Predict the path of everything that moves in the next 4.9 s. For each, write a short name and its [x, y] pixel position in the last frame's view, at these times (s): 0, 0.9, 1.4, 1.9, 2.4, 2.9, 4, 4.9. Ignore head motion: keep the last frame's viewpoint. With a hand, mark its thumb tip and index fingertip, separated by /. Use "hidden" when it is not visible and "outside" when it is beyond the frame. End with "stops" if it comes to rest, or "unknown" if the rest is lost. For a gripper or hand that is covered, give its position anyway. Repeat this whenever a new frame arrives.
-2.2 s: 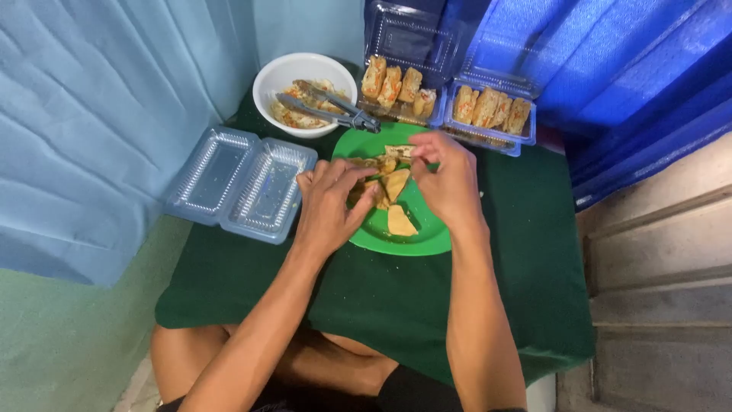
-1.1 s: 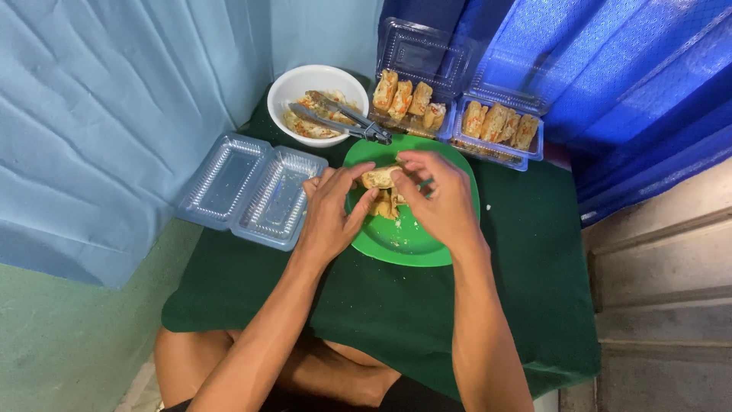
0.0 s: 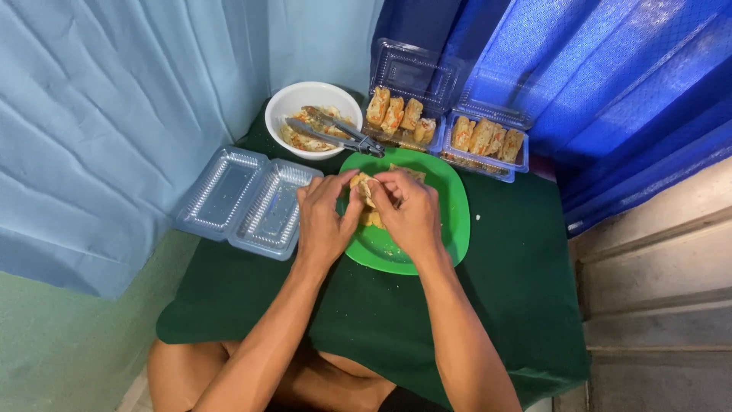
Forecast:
left hand: [358, 188]/[359, 172] [375, 217]/[373, 165] [372, 204]/[362, 162] [364, 197]/[353, 158] [364, 198]/[360, 158] [360, 198]/[355, 160] [360, 197]/[354, 159] [368, 199]/[356, 160]
right hand: [373, 186]/[373, 182] [378, 183]/[380, 183] [387, 181]/[382, 177] [426, 165]/[432, 199] [433, 165]/[440, 199] [429, 165]/[438, 202] [440, 162]/[430, 169] [376, 188]/[378, 172]

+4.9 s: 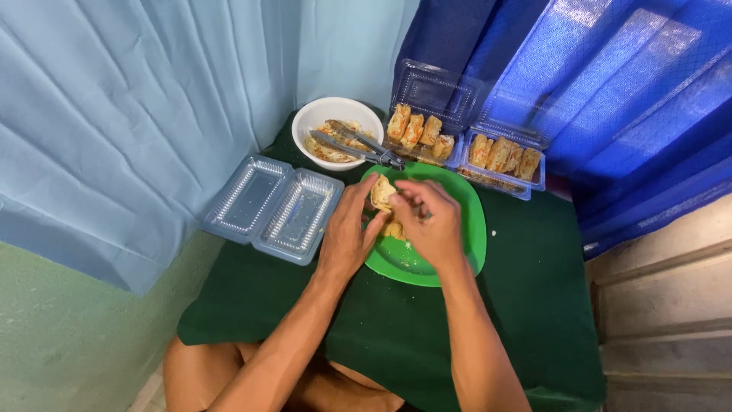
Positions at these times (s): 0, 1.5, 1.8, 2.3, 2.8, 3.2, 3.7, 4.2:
fried tofu piece: [382, 193] [375, 187] [373, 187] [376, 190] [378, 189] [377, 189] [381, 191] [311, 136]
left hand: [385, 210]/[375, 172] [367, 185]/[370, 161] [367, 187]/[370, 163] [370, 188]/[373, 162] [371, 188]/[376, 161] [371, 189]/[380, 164] [370, 187]/[374, 164] [300, 131]/[294, 113]
right hand: [393, 200]/[395, 185] [421, 185]/[421, 173] [431, 182]/[427, 195] [397, 195]/[399, 185] [415, 186]/[410, 183] [382, 198]/[391, 180] [393, 194]/[397, 181] [399, 190]/[392, 192]

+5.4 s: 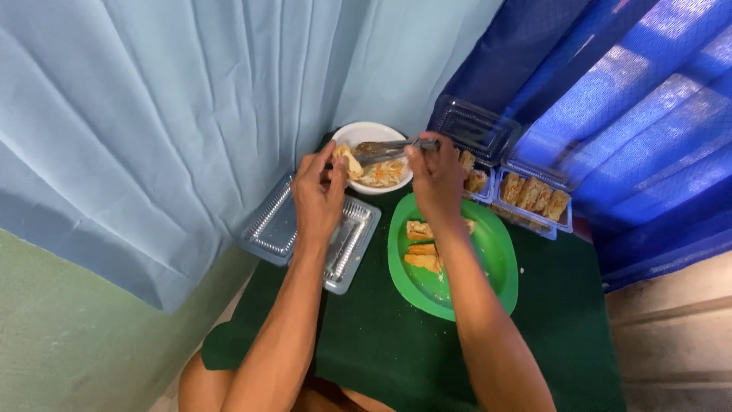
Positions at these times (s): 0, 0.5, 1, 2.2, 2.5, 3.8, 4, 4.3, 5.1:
fried tofu piece: [349, 161] [363, 168] [349, 163] [346, 162] stops
metal tongs: [395, 149] [410, 145] [437, 153] [417, 161] [428, 159] [401, 148] [410, 146] [424, 144] [412, 151]
left hand: [342, 161]/[335, 142] [359, 168]/[356, 147] [337, 160]/[333, 143] stops
right hand: [409, 146]/[421, 136] [431, 135]/[441, 127] [465, 134]/[472, 125] [439, 163]/[451, 155] [448, 155]/[461, 144] [423, 129]/[434, 117] [416, 136]/[432, 121] [437, 130]/[451, 117] [420, 126]/[435, 114]

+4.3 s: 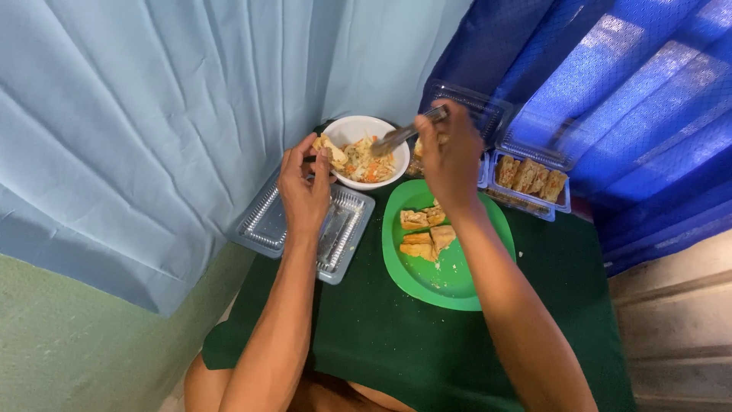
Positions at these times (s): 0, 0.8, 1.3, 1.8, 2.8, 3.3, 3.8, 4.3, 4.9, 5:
metal tongs: [408, 130] [396, 139] [384, 123] [384, 135] [405, 127] [400, 121] [424, 169] [433, 174] [408, 165] [414, 165]
right hand: [420, 115]/[434, 101] [402, 112]/[418, 99] [399, 112]/[412, 95] [381, 131]/[397, 110] [406, 111]/[425, 106] [402, 108]/[423, 101] [428, 175]/[445, 162] [444, 179]/[461, 170] [412, 164]/[426, 158] [421, 165]/[436, 158]

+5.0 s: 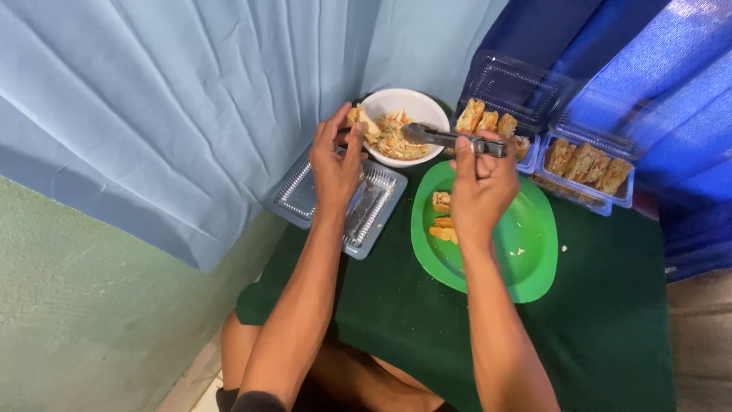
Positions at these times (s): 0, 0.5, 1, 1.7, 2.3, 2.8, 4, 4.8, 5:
right hand: [461, 140]/[478, 133] [494, 141]/[507, 137] [465, 145]/[483, 135] [457, 145]/[472, 141] [485, 144]/[500, 137] [469, 144]/[483, 138] [452, 150]/[470, 141] [482, 146]/[494, 140] [476, 145]/[491, 138]

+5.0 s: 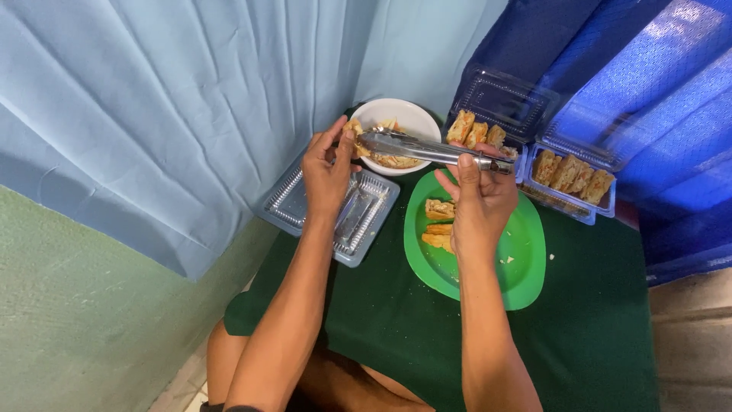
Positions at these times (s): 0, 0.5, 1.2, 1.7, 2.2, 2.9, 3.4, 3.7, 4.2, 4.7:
metal tongs: [435, 152] [435, 153] [442, 155] [443, 153] [437, 149] [434, 151] [451, 152] [441, 155] [422, 154] [453, 152]
right hand: [467, 153]/[482, 146] [461, 156]/[479, 149] [454, 155]/[473, 150] [458, 153]/[473, 148] [471, 155]/[483, 148] [464, 153]/[479, 148] [490, 159]/[497, 157] [457, 154]/[474, 149] [428, 155]/[446, 148] [483, 155]/[496, 152]

